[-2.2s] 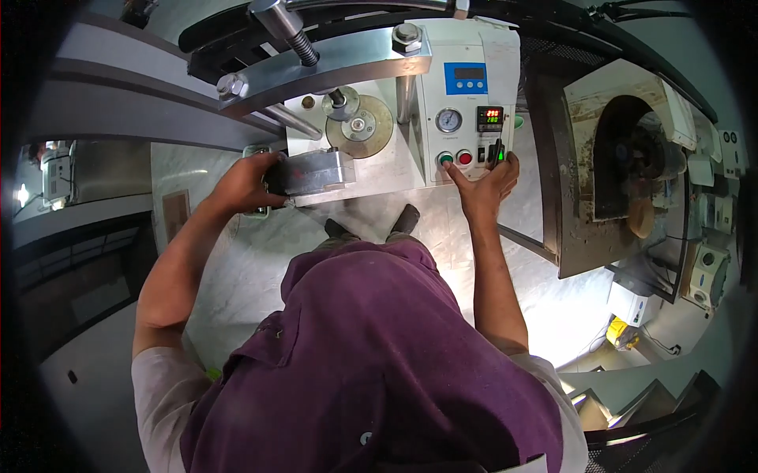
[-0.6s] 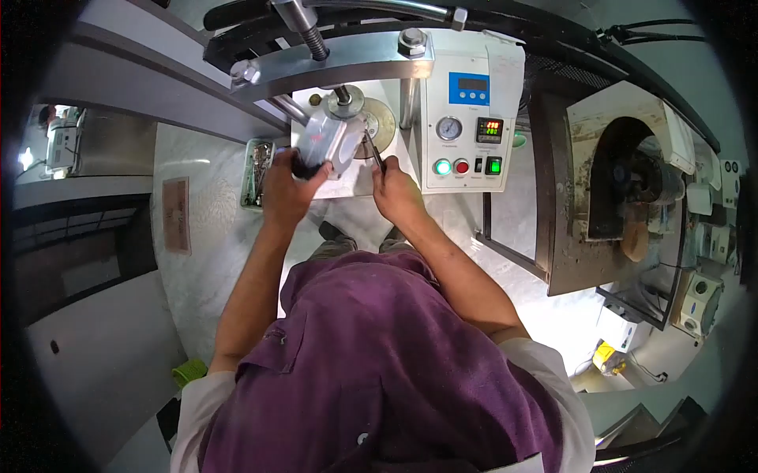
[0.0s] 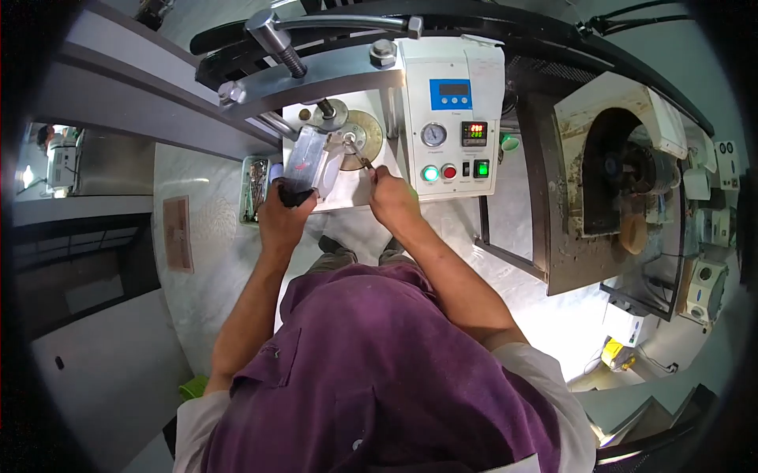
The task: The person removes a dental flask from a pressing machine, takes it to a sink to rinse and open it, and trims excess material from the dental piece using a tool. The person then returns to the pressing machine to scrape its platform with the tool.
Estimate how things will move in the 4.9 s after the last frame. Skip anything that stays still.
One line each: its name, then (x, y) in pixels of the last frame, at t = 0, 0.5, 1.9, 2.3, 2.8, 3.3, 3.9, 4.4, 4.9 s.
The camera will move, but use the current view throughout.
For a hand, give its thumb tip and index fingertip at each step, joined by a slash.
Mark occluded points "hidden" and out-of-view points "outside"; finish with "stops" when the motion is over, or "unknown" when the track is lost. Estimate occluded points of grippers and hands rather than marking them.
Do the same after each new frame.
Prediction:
square metal dental flask: (313, 162) (322, 144) (325, 145) (331, 141) (326, 137) (326, 135) (319, 143) (314, 150) (305, 178)
thin dark-handled carving tool: (364, 160) (366, 151) (363, 166) (354, 174) (358, 177) (354, 235) stops
small black grip piece: (293, 194) (303, 174) (304, 159) (318, 154) (313, 159) (317, 157) (311, 151) (299, 167) (295, 208)
press screw with crank handle: (269, 30) (269, 30) (269, 30) (269, 30) (269, 30) (269, 30) (268, 31) outside hidden
left hand: (316, 191)/(295, 183) (327, 167)/(306, 162) (325, 159)/(298, 153) (338, 149)/(307, 144) (332, 154)/(300, 151) (332, 153)/(297, 153) (329, 160)/(299, 157) (317, 164)/(291, 163) (312, 203)/(284, 201)
right hand: (374, 171)/(381, 178) (374, 158)/(383, 173) (359, 154)/(372, 162) (358, 155)/(371, 164) (362, 163)/(373, 168) (458, 175)/(486, 158) (290, 87)/(332, 19) outside (376, 251)/(387, 245)

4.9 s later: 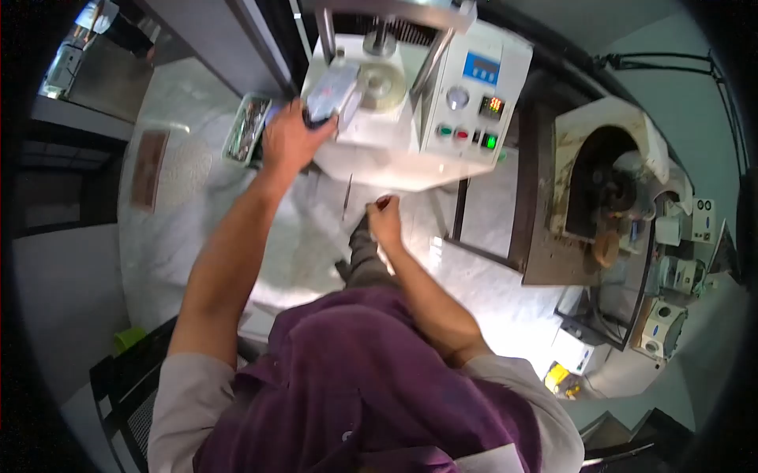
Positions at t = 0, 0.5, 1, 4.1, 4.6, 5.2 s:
square metal dental flask: (335, 92) (343, 119) (329, 108) hidden hidden hidden
small black grip piece: (314, 119) (319, 112) (293, 114) hidden hidden hidden
left hand: (335, 117)/(303, 111) (327, 117)/(308, 114) (310, 128)/(284, 99) unknown
right hand: (368, 200)/(379, 198) (439, 324)/(439, 327) (447, 288)/(447, 291) outside outside (124, 3)/(126, 3)

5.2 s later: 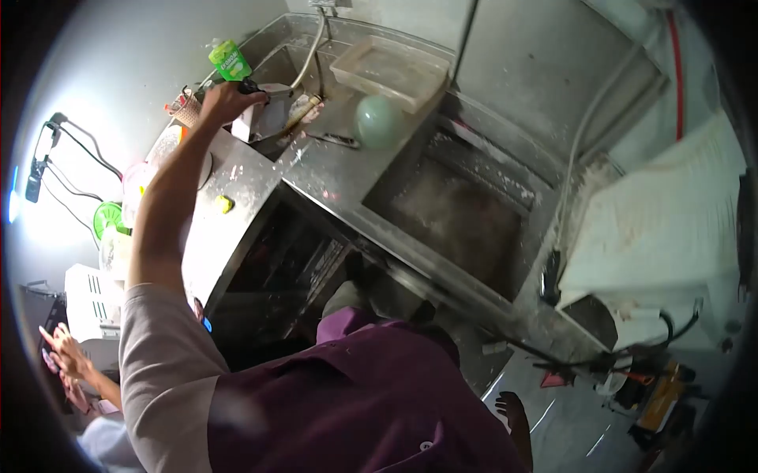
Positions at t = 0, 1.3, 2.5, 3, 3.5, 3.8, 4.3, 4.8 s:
square metal dental flask: (265, 114) (315, 131) (278, 118) stops
small black grip piece: (248, 88) (293, 138) (255, 140) (262, 156) (264, 163) (265, 166) (266, 162) (266, 158)
left hand: (264, 96)/(245, 87) (295, 125)/(298, 142) (258, 140)/(263, 133) (265, 156)/(268, 152) (268, 161)/(271, 160) (268, 166)/(271, 162) (270, 161)/(274, 160) (270, 157)/(274, 156)
right hand: (502, 394)/(500, 393) (428, 347)/(422, 356) outside (328, 0)/outside stops

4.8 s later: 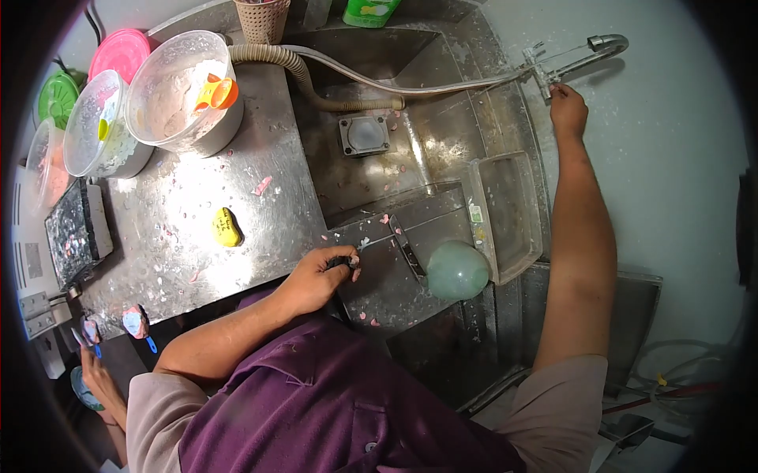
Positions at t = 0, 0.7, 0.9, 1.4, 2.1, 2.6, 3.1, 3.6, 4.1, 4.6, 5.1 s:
square metal dental flask: (365, 135) (365, 135) (365, 135) (374, 125) (389, 121) (380, 126) (395, 138) stops
small black grip piece: (340, 261) (340, 261) (331, 263) (273, 266) (249, 274) (246, 269) (237, 271) (266, 270) (281, 271) hidden hidden
left hand: (347, 268)/(353, 273) (346, 269)/(354, 272) (340, 271)/(346, 273) (278, 275)/(290, 269) (255, 284)/(270, 277) (252, 277)/(265, 272) (246, 278)/(259, 273) (273, 283)/(290, 280) (292, 287)/(305, 282) (295, 255)/(285, 292) (297, 262)/(297, 293)
right hand: (552, 84)/(555, 84) (490, 87)/(464, 89) (464, 87)/(443, 97) (343, 117)/(345, 107) (385, 103)/(399, 93) (358, 110)/(365, 100) (376, 99)/(384, 95) (482, 106)/(472, 114) (563, 85)/(562, 91) (570, 76)/(571, 85) (624, 102)/(614, 114)

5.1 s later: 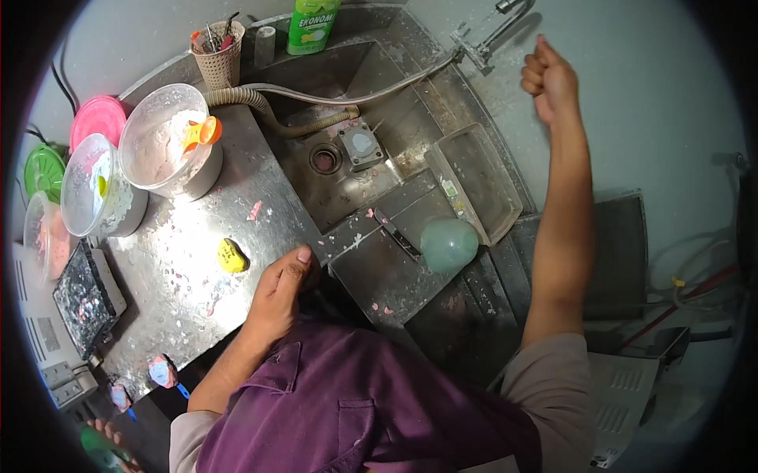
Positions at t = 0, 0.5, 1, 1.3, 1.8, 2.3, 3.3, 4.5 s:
left hand: (303, 249)/(309, 279) (329, 409)/(343, 413) outside outside outside outside unknown
right hand: (538, 45)/(532, 58) (511, 227)/(531, 207) (508, 380)/(528, 357) (422, 443)/(455, 430) outside outside unknown

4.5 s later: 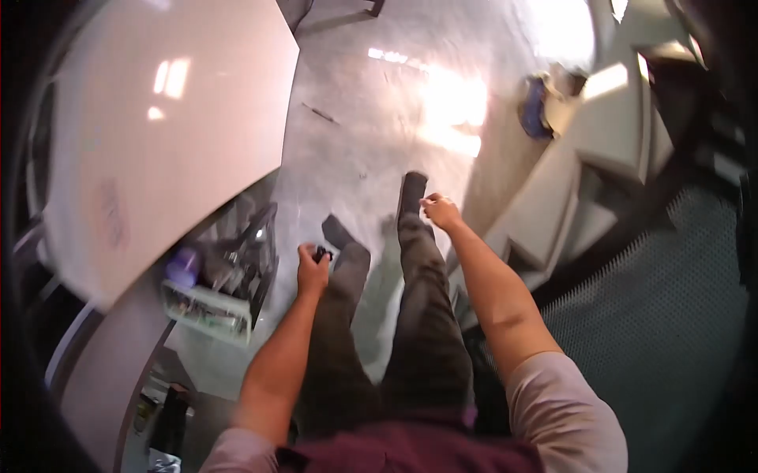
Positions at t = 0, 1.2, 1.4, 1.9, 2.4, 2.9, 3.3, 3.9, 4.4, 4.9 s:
thin dark-handled carving tool: (321, 114) (424, 170) (433, 174) (437, 178) (439, 180) (445, 185) (447, 185) (449, 181) (459, 186) (420, 295)
small black grip piece: (321, 253) (360, 178) (359, 177) (354, 175) (346, 174) (342, 172) (342, 172) (342, 171) (330, 191) (300, 461)
left hand: (325, 250)/(312, 243) (364, 179)/(356, 173) (362, 178)/(355, 172) (356, 177)/(348, 170) (350, 175)/(340, 170) (348, 171)/(338, 172) (343, 170)/(335, 177) (349, 165)/(338, 174) (339, 187)/(334, 187) (305, 470)/(295, 454)
right hand: (420, 197)/(425, 199) (438, 180)/(442, 180) (444, 187)/(448, 187) (445, 187)/(449, 190) (447, 189)/(451, 191) (451, 193)/(455, 196) (452, 195)/(456, 198) (455, 191)/(459, 194) (465, 196)/(467, 200) (415, 216)/(411, 216)

